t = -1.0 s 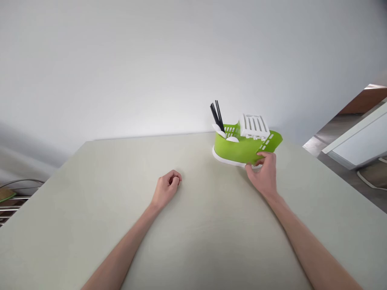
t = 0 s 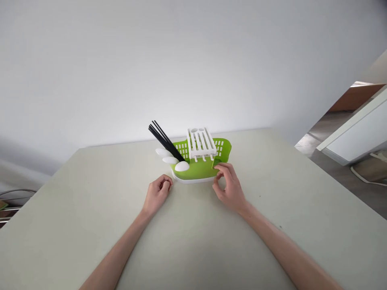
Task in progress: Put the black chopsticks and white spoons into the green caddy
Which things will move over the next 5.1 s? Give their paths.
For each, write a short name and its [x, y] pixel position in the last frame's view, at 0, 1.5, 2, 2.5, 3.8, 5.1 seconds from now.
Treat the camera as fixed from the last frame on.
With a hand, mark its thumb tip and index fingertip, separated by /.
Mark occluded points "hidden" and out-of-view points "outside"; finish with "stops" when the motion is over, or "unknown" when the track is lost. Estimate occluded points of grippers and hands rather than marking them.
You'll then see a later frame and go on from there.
bunch of black chopsticks: [168, 143] [177, 146] [162, 119] [121, 242] [145, 237] [101, 229]
left hand: [168, 183]/[171, 187] [172, 114]/[168, 118] [131, 57]/[121, 86] [96, 157]/[44, 203] [143, 191]/[122, 217] [113, 204]/[116, 207]

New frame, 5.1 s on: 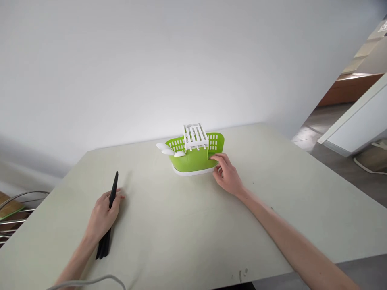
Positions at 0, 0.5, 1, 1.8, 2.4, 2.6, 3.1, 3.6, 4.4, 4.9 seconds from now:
bunch of black chopsticks: [109, 216] [104, 226] [104, 229] [89, 246] stops
bunch of white spoons: [169, 151] [169, 151] [169, 151] [169, 151] [179, 151] [176, 148] [175, 145] [172, 136] [153, 128] [145, 126]
left hand: [120, 195]/[122, 199] [118, 204]/[113, 192] [117, 204]/[111, 192] [179, 168]/[168, 142] [180, 148]/[178, 147] [177, 143]/[176, 145] [179, 136]/[174, 144] [166, 117]/[160, 133] [134, 110]/[139, 126] [124, 111]/[136, 121]

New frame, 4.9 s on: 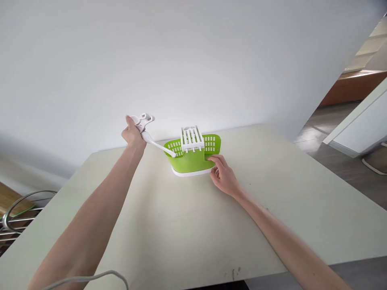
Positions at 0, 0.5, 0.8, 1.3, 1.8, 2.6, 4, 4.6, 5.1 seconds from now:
green utensil caddy: [192, 154] [192, 154] [192, 154] [192, 154] [192, 154] [192, 154] [141, 155] [134, 156] [134, 156]
bunch of white spoons: [146, 129] [120, 159] [118, 187] [126, 198] [132, 204] [135, 207] stops
left hand: [125, 115]/[137, 125] [113, 133]/[120, 147] [122, 157]/[121, 173] [137, 172]/[128, 187] [144, 178]/[133, 191] [145, 183]/[138, 191] [135, 150]/[135, 140] [200, 186]/[201, 186] [209, 189]/[198, 198]
right hand: [214, 170]/[207, 161] [214, 172]/[207, 162] [214, 172]/[208, 163] [214, 172]/[208, 162] [214, 172]/[208, 163] [214, 172]/[208, 162] [218, 170]/[213, 160] [216, 172]/[211, 170] [215, 175]/[209, 175]

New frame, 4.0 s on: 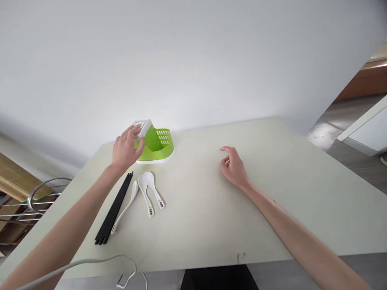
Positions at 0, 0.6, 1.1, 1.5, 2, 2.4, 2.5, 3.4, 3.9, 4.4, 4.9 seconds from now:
left hand: [143, 139]/[143, 129] [207, 175]/[207, 175] [215, 179]/[204, 187] [213, 180]/[202, 186] [214, 179]/[202, 186] [214, 179]/[202, 186] [214, 179]/[202, 186] [215, 180]/[203, 187] [215, 183]/[202, 189] [141, 176]/[133, 185] [123, 205]/[112, 200]
right hand: [224, 162]/[220, 151] [222, 163]/[217, 161] [221, 166]/[215, 166] stops

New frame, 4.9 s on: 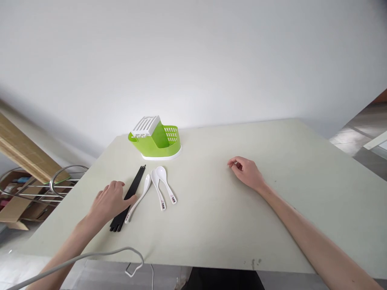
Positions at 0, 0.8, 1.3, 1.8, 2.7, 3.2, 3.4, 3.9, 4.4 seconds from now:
bunch of black chopsticks: [129, 197] [126, 190] [119, 185] [97, 168] [212, 183] [207, 185] [207, 189] [206, 194] [206, 194]
left hand: [137, 194]/[125, 188] [121, 200]/[118, 202] [117, 189]/[115, 196] [111, 172]/[110, 173] [209, 188]/[210, 195] [203, 188]/[201, 180] [199, 193]/[198, 182] [169, 185]/[155, 171] [175, 189]/[154, 173]

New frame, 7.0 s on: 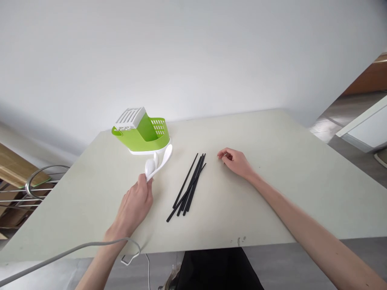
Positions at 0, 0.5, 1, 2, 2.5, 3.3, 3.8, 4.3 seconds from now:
green utensil caddy: [141, 133] [141, 133] [141, 133] [141, 133] [141, 133] [190, 129] [210, 131] [207, 131]
bunch of white spoons: [154, 168] [226, 170] [245, 169] [233, 174] [232, 180] stops
left hand: [152, 182]/[150, 188] [216, 182]/[215, 186] [235, 183]/[233, 182] [243, 187]/[227, 182] [156, 116]/[145, 102] [197, 122]/[189, 113] [203, 129]/[204, 117] [171, 152]/[172, 154]
right hand: [224, 158]/[219, 158] [250, 159]/[249, 147] unknown

